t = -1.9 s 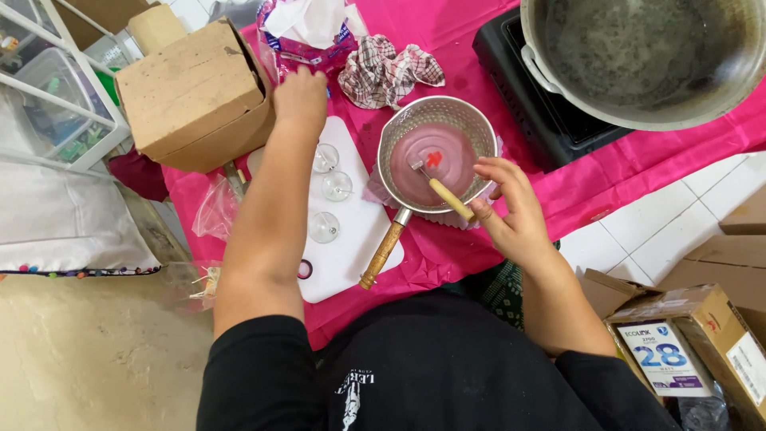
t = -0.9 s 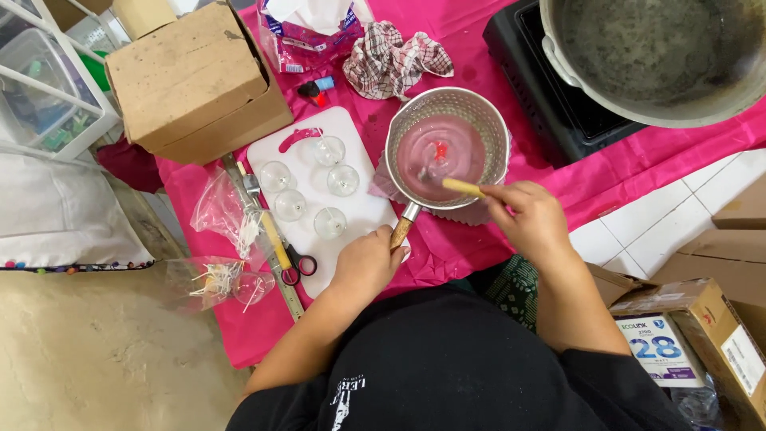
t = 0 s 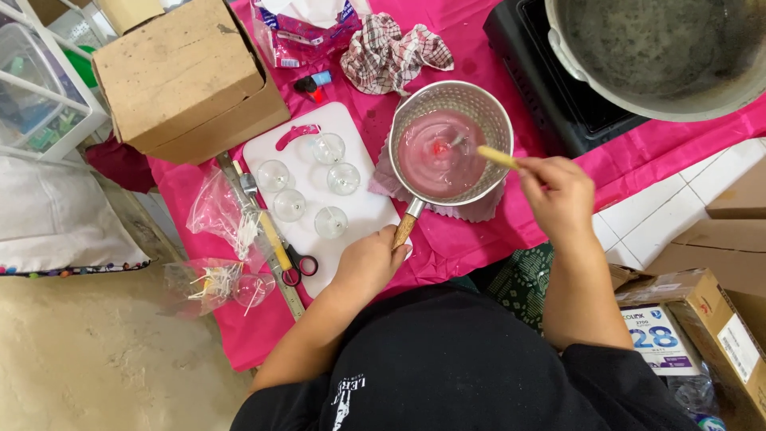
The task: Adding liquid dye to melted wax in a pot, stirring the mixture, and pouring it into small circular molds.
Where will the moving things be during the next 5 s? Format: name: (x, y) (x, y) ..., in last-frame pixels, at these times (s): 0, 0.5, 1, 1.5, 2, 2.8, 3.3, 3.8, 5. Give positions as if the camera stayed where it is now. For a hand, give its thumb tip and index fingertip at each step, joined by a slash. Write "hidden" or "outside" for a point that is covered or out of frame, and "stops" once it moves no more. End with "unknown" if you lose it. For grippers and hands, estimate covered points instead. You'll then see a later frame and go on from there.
metal spatula with yellow handle: (490, 153) (493, 165) (480, 166) (496, 153) (490, 159) (479, 166) (499, 157) (469, 173) (484, 148)
right hand: (522, 168)/(517, 162) (538, 171)/(531, 165) (522, 175)/(516, 168) (538, 165)/(530, 159) (529, 170)/(524, 165) (521, 177)/(518, 170) (541, 172)/(535, 165) (513, 181)/(506, 175) (512, 170)/(509, 163)

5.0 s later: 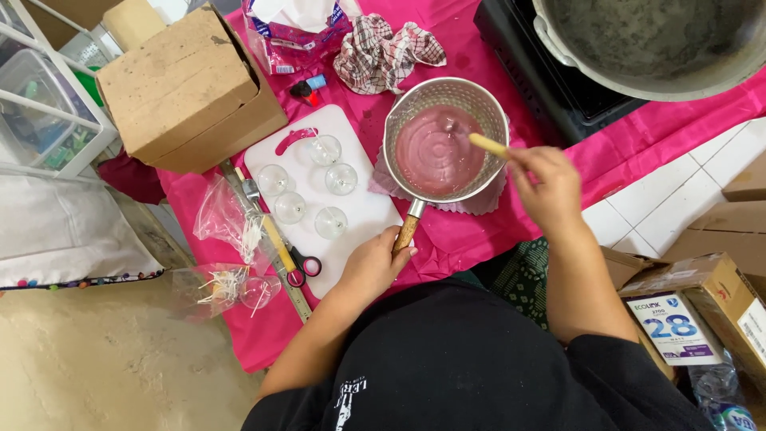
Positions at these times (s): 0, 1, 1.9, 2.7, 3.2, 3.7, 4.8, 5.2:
metal spatula with yellow handle: (480, 141) (467, 176) (464, 171) (484, 180) (484, 171) (477, 169) (287, 262) (242, 233)
left hand: (414, 252)/(400, 231) (415, 234)/(413, 231) (387, 240)/(382, 219) (440, 255)/(432, 231) (458, 258)/(445, 225) (453, 241)/(454, 225) (311, 283)/(317, 269) (270, 249)/(271, 234)
right hand: (510, 162)/(507, 155) (505, 182)/(498, 177) (503, 197)/(498, 193) (515, 210)/(512, 207) (513, 205)/(512, 200) (508, 206)/(521, 194) (428, 288)/(419, 266) (429, 284)/(421, 260)

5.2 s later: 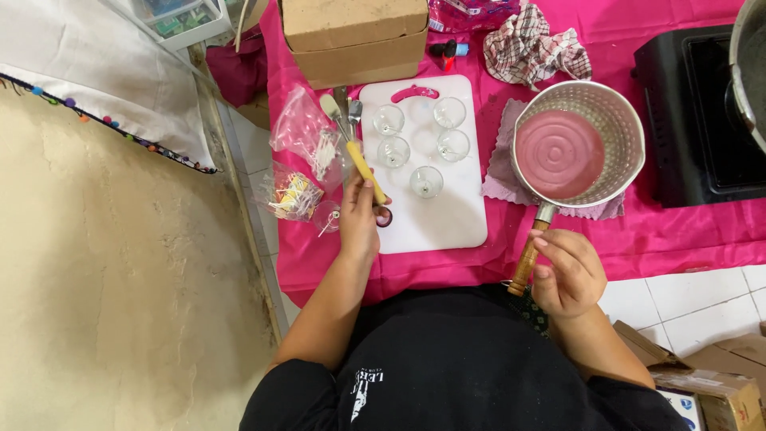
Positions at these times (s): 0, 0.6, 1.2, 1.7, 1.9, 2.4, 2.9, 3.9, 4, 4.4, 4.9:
left hand: (366, 180)/(368, 168) (371, 180)/(356, 163) (399, 203)/(387, 176) (390, 214)/(395, 202) (381, 224)/(385, 214) (376, 230)/(380, 219) (377, 232)/(382, 220) (381, 236)/(384, 224) (382, 236)/(385, 224) (396, 236)/(398, 231) (416, 181)/(419, 169)
right hand: (538, 267)/(533, 243) (551, 264)/(549, 236) (526, 233)/(532, 210) (419, 133)/(414, 123) (409, 131)/(406, 127) (397, 113)/(399, 115) (393, 114)/(395, 114) (410, 101)/(401, 96) (417, 101)/(405, 95) (489, 107)/(489, 111) (478, 166)/(479, 155)

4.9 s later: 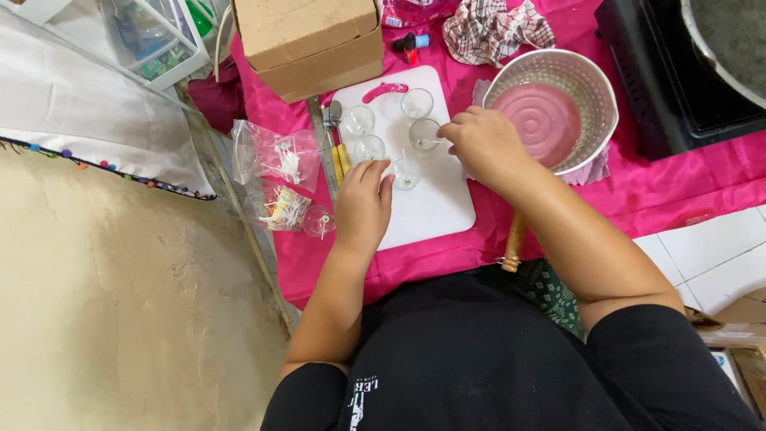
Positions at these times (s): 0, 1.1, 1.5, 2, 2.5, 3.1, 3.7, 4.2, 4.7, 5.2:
metal saucepan with wooden handle: (551, 114) (551, 114) (551, 114) (551, 114) (551, 114) (551, 114) (550, 110) (555, 62) (529, 50) (507, 54)
small clear round mold with wick: (405, 174) (405, 174) (410, 180) (410, 190) stops
left hand: (389, 176)/(389, 164) (379, 165)/(356, 134) (380, 174)/(356, 142) (378, 178)/(352, 146) (363, 192)/(359, 188) (432, 244)/(433, 234) (507, 241)/(500, 220) (560, 205)/(539, 199) (556, 198)/(540, 197) (536, 189)/(527, 196)
right hand: (453, 152)/(451, 141) (431, 189)/(429, 169) (428, 190)/(429, 196) (451, 142)/(452, 131) (463, 158)/(468, 142) (520, 216)/(498, 208) (531, 216)/(519, 214) (544, 193)/(527, 191) (533, 181)/(515, 179) (521, 185)/(507, 185)

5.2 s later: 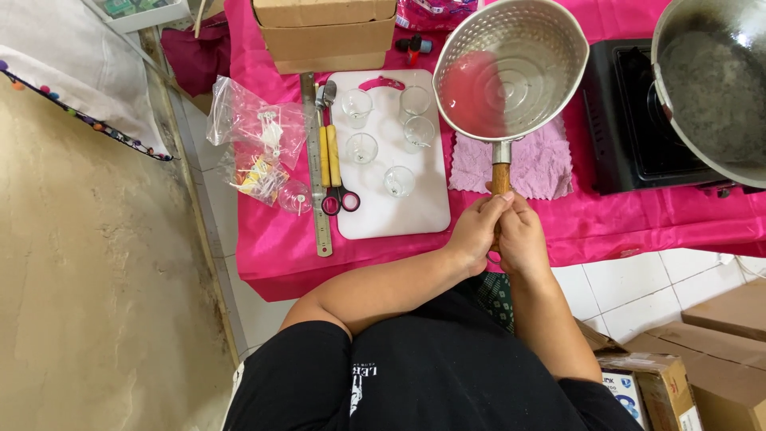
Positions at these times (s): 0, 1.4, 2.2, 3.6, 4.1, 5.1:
metal saucepan with wooden handle: (510, 69) (497, 73) (486, 79) (479, 79) stops
right hand: (502, 193)/(488, 191) (507, 196)/(493, 194) (511, 195)/(499, 185) (500, 194)/(487, 172) (496, 198)/(487, 175) (498, 198)/(492, 170)

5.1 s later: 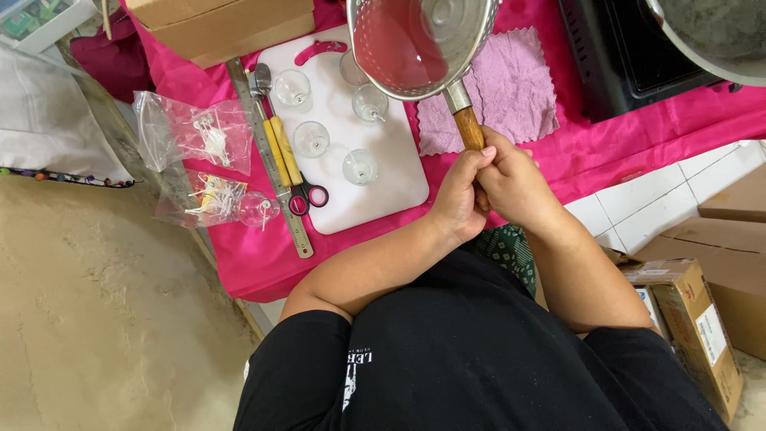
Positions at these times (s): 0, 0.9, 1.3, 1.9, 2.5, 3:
metal saucepan with wooden handle: (423, 25) (418, 24) (417, 22) (416, 23) (418, 23) (405, 20)

